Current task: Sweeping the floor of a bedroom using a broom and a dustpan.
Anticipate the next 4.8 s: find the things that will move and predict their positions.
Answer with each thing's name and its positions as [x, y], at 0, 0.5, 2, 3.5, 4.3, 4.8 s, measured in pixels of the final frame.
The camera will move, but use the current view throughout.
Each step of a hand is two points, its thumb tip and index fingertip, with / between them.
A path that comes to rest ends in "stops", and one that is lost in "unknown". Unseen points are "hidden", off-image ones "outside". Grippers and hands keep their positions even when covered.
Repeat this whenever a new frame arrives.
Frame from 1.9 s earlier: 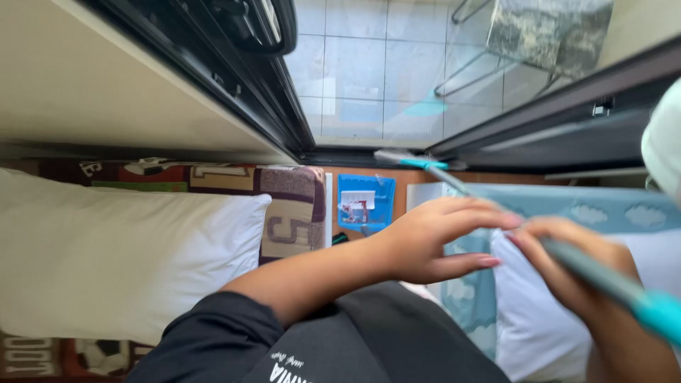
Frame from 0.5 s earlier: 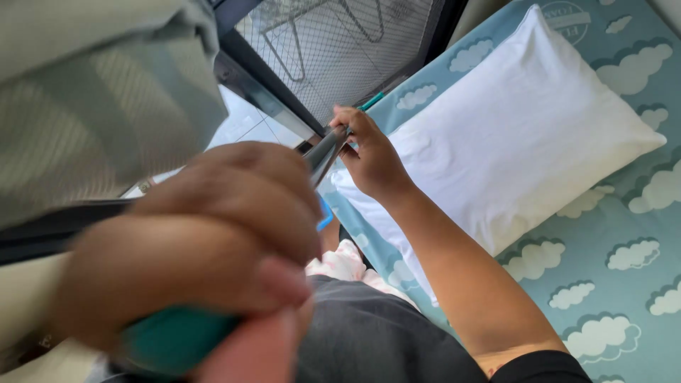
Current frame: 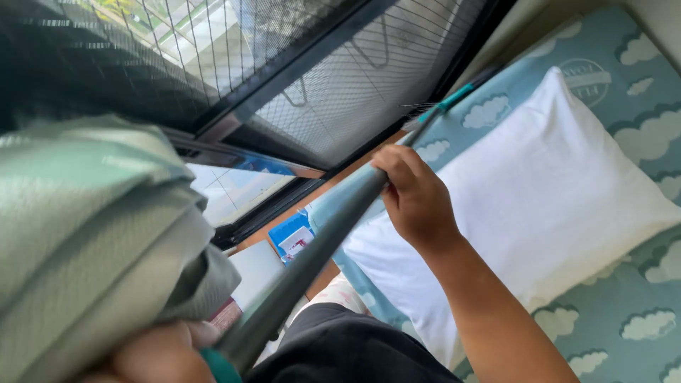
grey and teal broom: [367, 186] [426, 125] [404, 93] [407, 113] [410, 115] [383, 133]
right hand: [381, 180]/[376, 160] [420, 125]/[418, 112] [398, 120]/[401, 112] [401, 123]/[409, 114] [397, 125]/[416, 109] [373, 152]/[382, 135]

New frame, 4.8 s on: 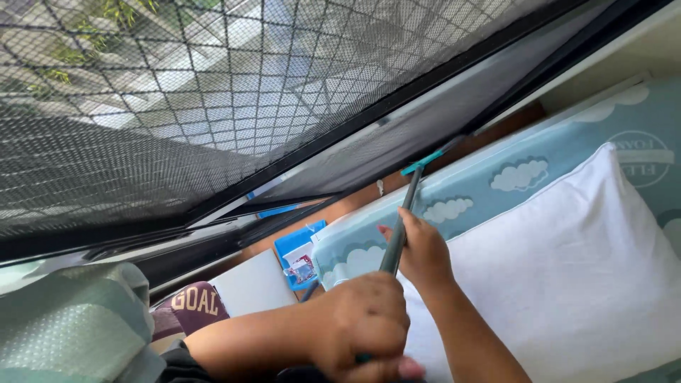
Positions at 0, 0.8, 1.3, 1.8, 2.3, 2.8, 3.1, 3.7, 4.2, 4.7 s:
grey and teal broom: [399, 234] [432, 211] [351, 263] [441, 232] [411, 198] [351, 260] [425, 230] [455, 178] [460, 179] [407, 241]
left hand: [409, 361]/[377, 348] [419, 327]/[383, 315] outside outside [396, 270]/[390, 225] outside outside [420, 243]/[426, 237] [437, 229]/[447, 230] outside/[372, 368]
right hand: [386, 230]/[399, 210] [417, 207]/[437, 185] [340, 260]/[354, 241] [436, 231]/[444, 217] [416, 195]/[416, 182] [347, 254]/[357, 235] [421, 233]/[429, 210] [428, 192]/[450, 175] [451, 206]/[461, 173] [398, 255]/[403, 236]

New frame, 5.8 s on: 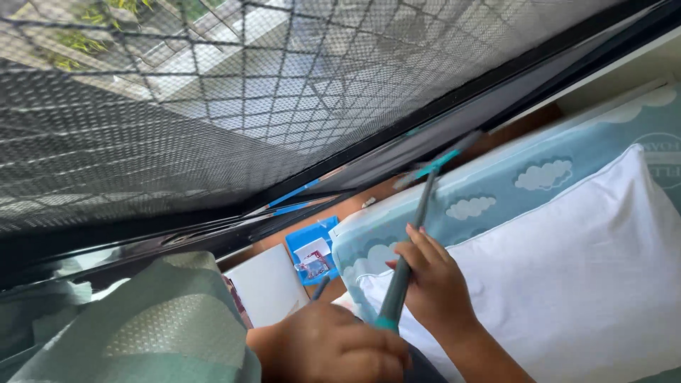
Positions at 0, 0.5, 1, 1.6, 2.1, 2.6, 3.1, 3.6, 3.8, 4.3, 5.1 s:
grey and teal broom: [410, 250] [452, 231] [408, 267] [452, 266] [413, 311] [441, 281] [407, 367] [420, 302] [389, 313] outside [291, 371]
left hand: [377, 373]/[393, 365] [432, 334]/[452, 318] outside outside outside outside outside outside outside outside outside
right hand: [391, 264]/[400, 246] [440, 232]/[445, 221] [393, 271]/[401, 263] [435, 264]/[434, 261] [401, 330]/[397, 324] [428, 278]/[425, 279] [397, 369]/[395, 372] [409, 290]/[411, 282] [380, 293]/[379, 287] outside/[346, 382] [318, 318]/[317, 305]

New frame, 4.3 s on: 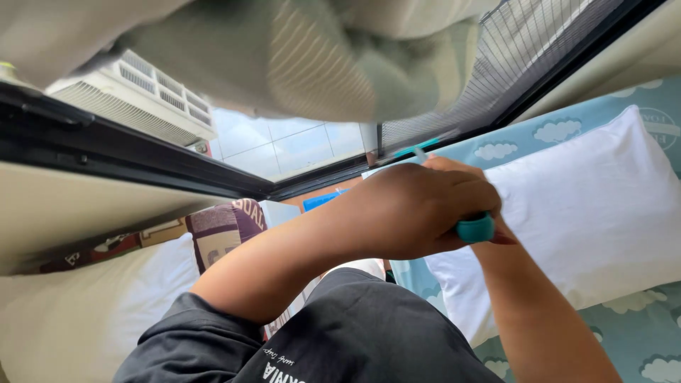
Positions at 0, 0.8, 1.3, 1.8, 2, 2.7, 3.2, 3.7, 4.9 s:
grey and teal broom: [431, 165] [370, 175] [339, 142] [364, 148] [380, 151] [328, 130] [275, 131] [302, 149] [266, 188]
blue long-handled dustpan: [321, 201] [321, 201] [321, 201] [321, 201] [321, 201] [321, 201] [321, 201] [321, 201] [308, 231]
left hand: [491, 242]/[486, 219] [362, 192]/[362, 179] [295, 158]/[290, 137] [279, 156]/[277, 143] [264, 161]/[263, 139] [296, 134]/[300, 124] [236, 151]/[236, 132] [274, 158]/[277, 142] [332, 258]/[337, 255]
right hand: [421, 181]/[422, 172] [378, 175]/[379, 165] [356, 152]/[354, 124] [375, 163]/[375, 153] [387, 160]/[386, 149] [356, 140]/[362, 138] [275, 169]/[266, 137] [324, 158]/[329, 155] [270, 187]/[271, 182]

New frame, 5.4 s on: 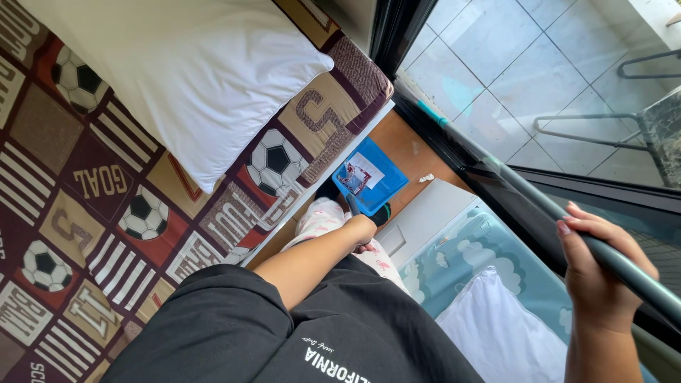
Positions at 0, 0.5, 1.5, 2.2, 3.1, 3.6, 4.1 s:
grey and teal broom: [516, 183] [450, 209] [434, 253] [429, 265] [424, 275] [463, 288] [416, 294]
blue long-handled dustpan: [368, 178] [363, 175] [361, 175] [375, 182] [383, 182] [380, 186] [374, 200]
small white scrap of litter: [426, 178] [426, 178] [426, 178] [426, 178] [412, 187] [404, 192] hidden
left hand: [368, 227]/[370, 234] [366, 235]/[365, 225] [366, 239]/[365, 244] [370, 245]/[370, 236] [366, 246]/[369, 231] [358, 253]/[359, 237] [361, 260]/[361, 243]
right hand: [565, 225]/[569, 227] [457, 227]/[460, 226] [442, 276]/[441, 272] [426, 279]/[429, 275] [412, 291]/[414, 291] [476, 340]/[476, 340] [413, 324]/[414, 321]

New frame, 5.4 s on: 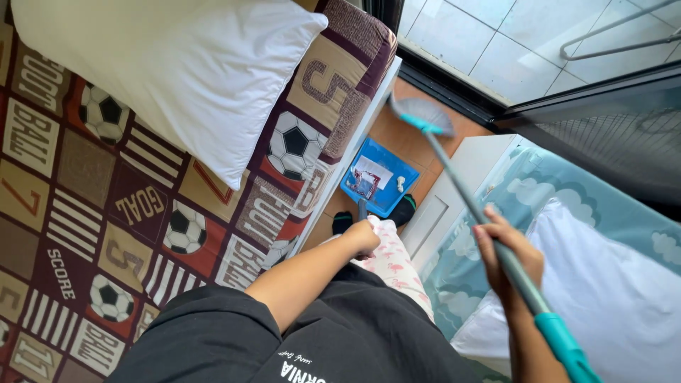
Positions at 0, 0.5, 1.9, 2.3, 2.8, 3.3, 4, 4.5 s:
grey and teal broom: [476, 213] [438, 287] [432, 295] [380, 322] [425, 289] [479, 126] outside outside
blue long-handled dustpan: [379, 179] [370, 185] [353, 227] [347, 230] [345, 220] [348, 208] [355, 188] [359, 178]
small white scrap of litter: [400, 183] hidden [346, 263] [342, 259] hidden hidden hidden hidden
left hand: [372, 239]/[371, 223] [369, 249]/[370, 251] [341, 299]/[342, 282] [339, 293]/[339, 277] [327, 282]/[329, 266] [312, 281]/[320, 268] [312, 285]/[309, 292] [317, 275]/[300, 283]
right hand: [480, 227]/[486, 222] [453, 324]/[454, 319] [440, 321]/[440, 313] [388, 349]/[387, 340] outside/[520, 367] [563, 91]/[568, 89] outside outside

